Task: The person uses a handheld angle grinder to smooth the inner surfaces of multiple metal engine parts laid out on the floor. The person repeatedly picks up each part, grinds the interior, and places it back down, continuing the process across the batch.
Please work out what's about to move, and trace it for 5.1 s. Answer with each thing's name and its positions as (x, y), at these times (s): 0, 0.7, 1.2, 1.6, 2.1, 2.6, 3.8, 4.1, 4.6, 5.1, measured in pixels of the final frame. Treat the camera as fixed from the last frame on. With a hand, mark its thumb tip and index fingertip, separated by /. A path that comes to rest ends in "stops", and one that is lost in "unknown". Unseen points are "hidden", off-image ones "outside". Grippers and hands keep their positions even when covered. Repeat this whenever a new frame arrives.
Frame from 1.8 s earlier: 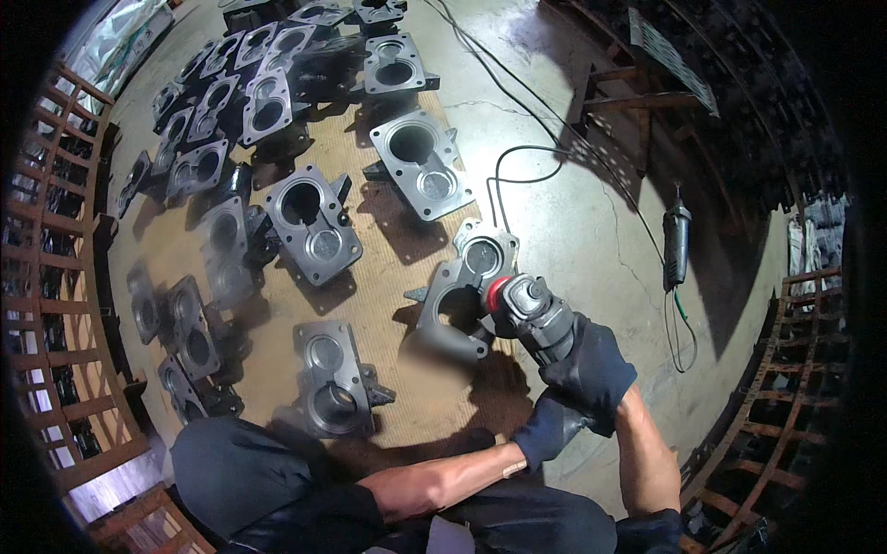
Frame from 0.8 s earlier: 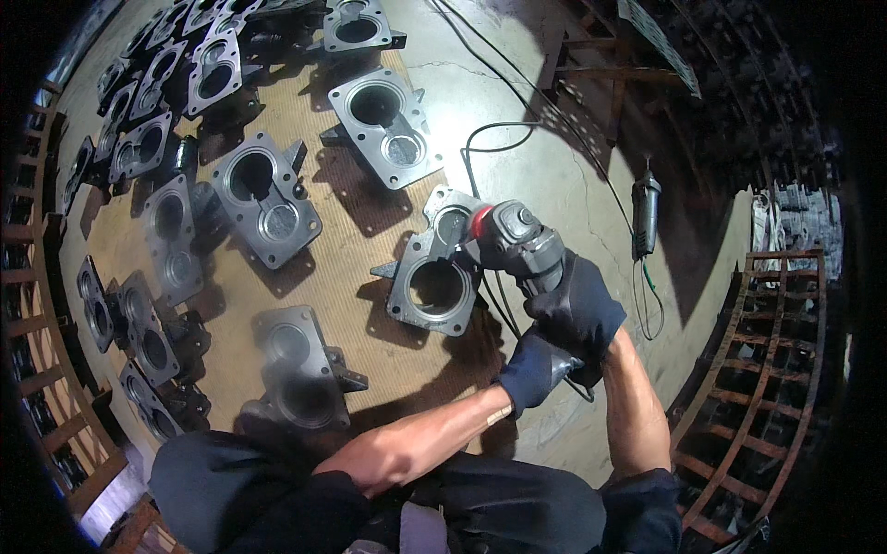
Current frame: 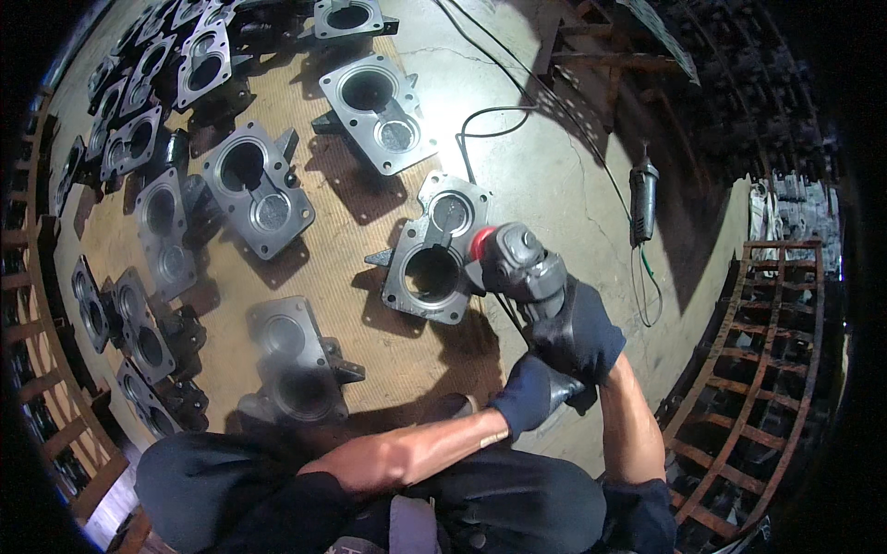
angle grinder with red hub: (535, 281) (542, 253) (517, 212) (509, 214) (509, 202) (501, 204) (509, 202) (503, 198) (513, 194) (488, 238)
left hand: (582, 378)/(581, 361) (598, 354)/(596, 325) (588, 306)/(586, 287) (588, 307)/(585, 288) (587, 302)/(585, 271) (590, 300)/(590, 278) (584, 288)/(591, 271) (582, 278)/(590, 258) (590, 284)/(598, 264) (570, 303)/(574, 279)
right hand: (534, 324)/(535, 294) (538, 299)/(540, 267) (521, 260)/(526, 226) (516, 262)/(521, 227) (513, 252)/(520, 216) (508, 253)/(513, 215) (514, 249)/(522, 214) (508, 244)/(517, 209) (518, 242)/(528, 209) (501, 280)/(504, 239)

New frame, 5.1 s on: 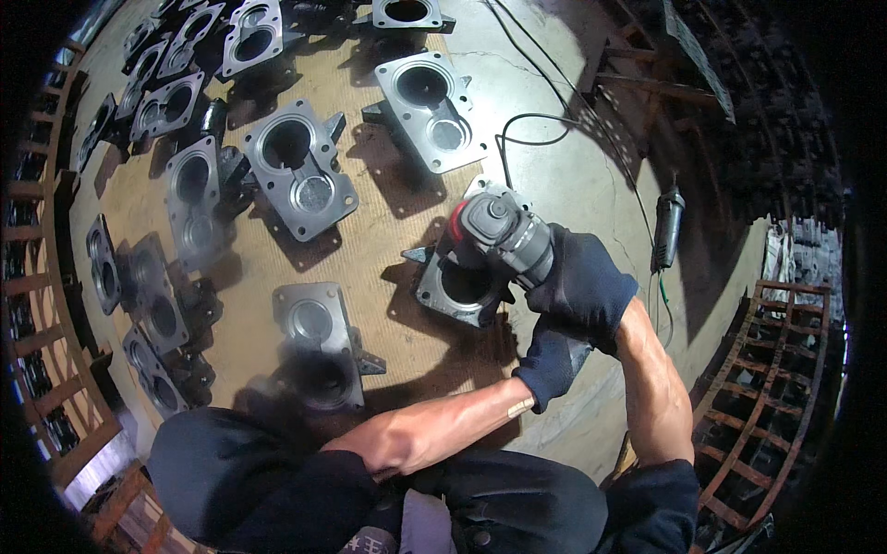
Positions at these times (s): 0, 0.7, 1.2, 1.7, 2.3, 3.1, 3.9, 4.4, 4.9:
angle grinder with red hub: (523, 248) (519, 252) (538, 244) (567, 228) (557, 215) (567, 220) (552, 188) (545, 197) (548, 185)
left hand: (591, 321)/(597, 298) (593, 317)/(600, 296) (590, 315)/(601, 301) (514, 309)/(518, 290) (514, 297)/(508, 288) (513, 295)/(507, 286) (408, 88)/(385, 72) stops
right hand: (533, 290)/(539, 251) (528, 299)/(534, 257) (539, 290)/(549, 251) (564, 273)/(570, 243) (555, 260)/(562, 239) (568, 267)/(573, 242) (551, 231)/(557, 209) (545, 239)/(550, 215) (546, 232)/(553, 208)

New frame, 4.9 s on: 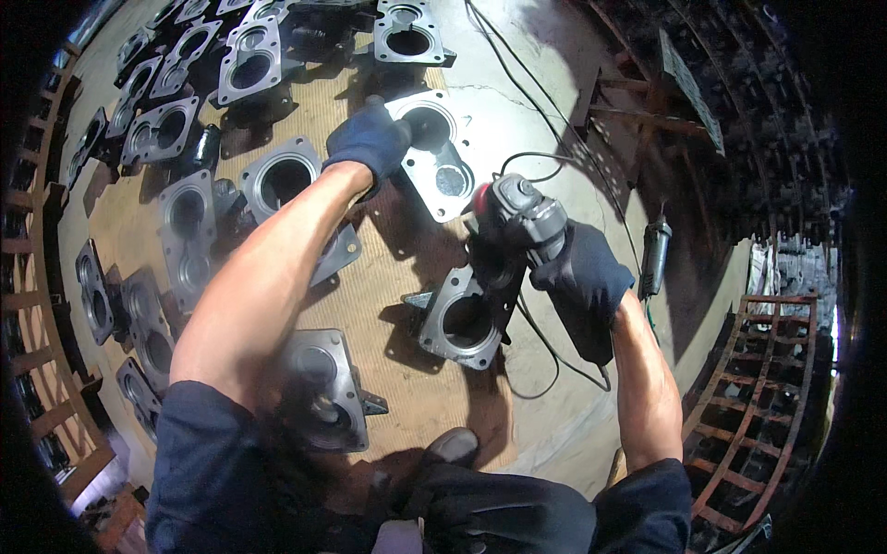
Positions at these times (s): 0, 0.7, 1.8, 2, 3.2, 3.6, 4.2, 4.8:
angle grinder with red hub: (541, 229) (534, 245) (570, 251) (579, 325) (559, 276) (555, 321) (550, 322) (560, 307)
left hand: (402, 123)/(376, 112) (398, 126)/(373, 111) (392, 126)/(373, 107) (479, 332)/(493, 316) (592, 359)/(592, 347) (591, 402)/(589, 375) (568, 415)/(566, 403) (575, 404)/(571, 396)
right hand: (539, 275)/(545, 249) (534, 293)/(537, 267) (556, 292)/(564, 268) (567, 365)/(573, 336) (556, 310)/(561, 298) (549, 364)/(552, 337) (540, 371)/(546, 346) (551, 350)/(558, 334)

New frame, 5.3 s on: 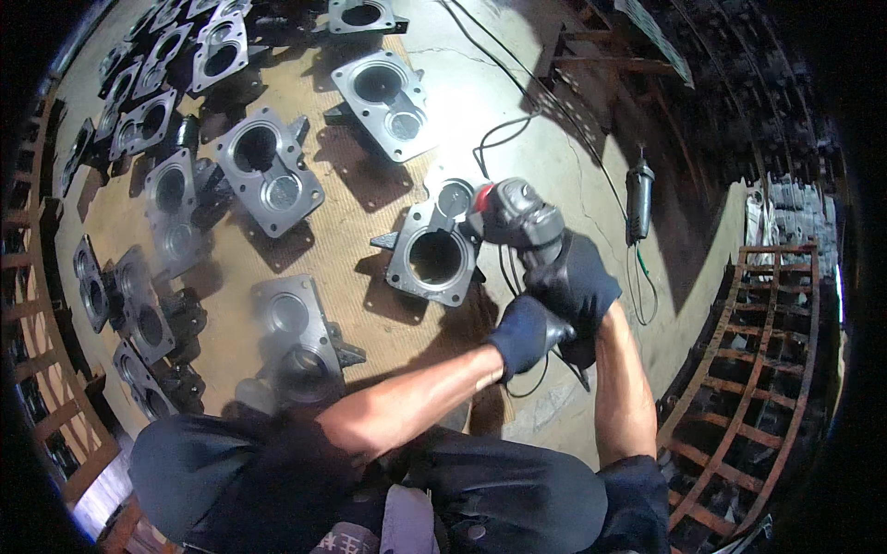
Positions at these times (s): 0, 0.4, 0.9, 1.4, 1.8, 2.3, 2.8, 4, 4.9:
angle grinder with red hub: (535, 233) (523, 293) (532, 314) (500, 309) (505, 307) (494, 301) (476, 306) (476, 271) (479, 272)
left hand: (571, 331)/(570, 324) (562, 375)/(565, 349) (580, 379)/(585, 354) (550, 359)/(556, 343) (555, 363)/(559, 343) (537, 343)/(549, 330) (528, 354)/(539, 338) (519, 315)/(533, 300) (532, 302)/(542, 287)
right hand: (529, 267)/(536, 254) (517, 333)/(521, 295) (534, 355)/(539, 311) (511, 358)/(510, 309) (514, 355)/(516, 309) (501, 354)/(504, 303) (484, 353)/(488, 309) (478, 313)/(486, 273) (492, 308)/(491, 267)

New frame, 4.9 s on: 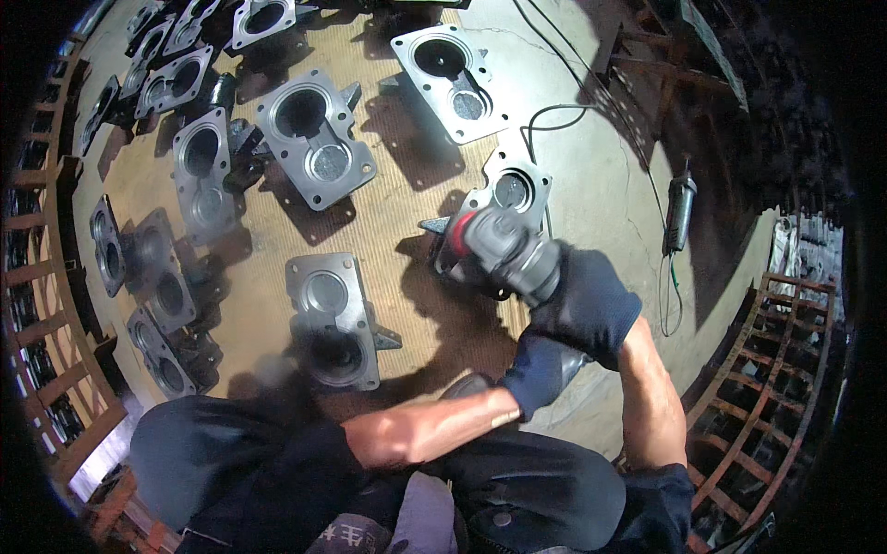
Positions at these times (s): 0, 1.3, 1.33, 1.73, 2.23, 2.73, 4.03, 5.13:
angle grinder with red hub: (528, 266) (557, 310) (561, 302) (587, 251) (591, 237) (572, 199) (568, 183) (551, 325)
left hand: (575, 303)/(587, 288) (590, 362)/(599, 347) (595, 361)/(603, 345) (614, 335)/(618, 314) (618, 339)/(617, 328) (612, 306)/(612, 295) (615, 285)/(613, 282) (584, 383)/(596, 366)
right hand: (540, 306)/(543, 263) (561, 350)/(569, 305) (564, 342)/(572, 297) (579, 284)/(584, 266) (587, 281)/(593, 261) (573, 246)/(578, 221) (567, 231)/(573, 212) (554, 369)/(560, 328)

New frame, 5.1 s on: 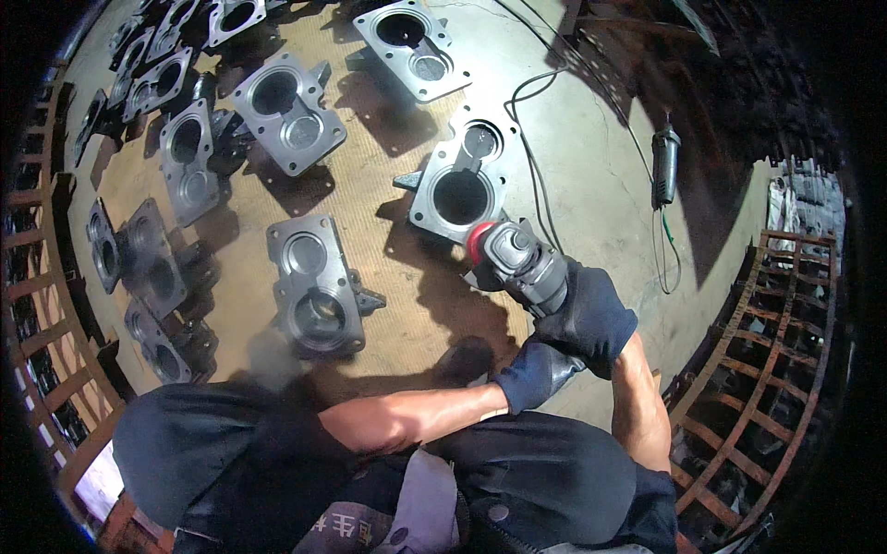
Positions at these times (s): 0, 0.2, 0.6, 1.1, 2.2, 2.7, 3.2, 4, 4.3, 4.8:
angle grinder with red hub: (536, 277) (524, 262) (558, 272) (504, 171) (435, 146) (421, 113) (418, 141) (323, 94) (303, 73) (364, 70)
left hand: (579, 336)/(589, 318) (570, 335)/(578, 318) (600, 349)/(604, 336) (582, 270)/(581, 253) (526, 239)/(507, 207) (502, 196)/(488, 167) (520, 229)/(507, 210) (413, 147)/(405, 132) (384, 117)/(391, 111) (444, 129)/(437, 115)
right hand: (542, 317)/(545, 277) (531, 308)/(534, 266) (559, 315)/(567, 275) (512, 226)/(500, 172) (441, 200)/(437, 192) (418, 169)/(419, 154) (416, 183)/(422, 165) (319, 135)/(329, 113) (303, 114)/(321, 93) (373, 113)/(378, 97)

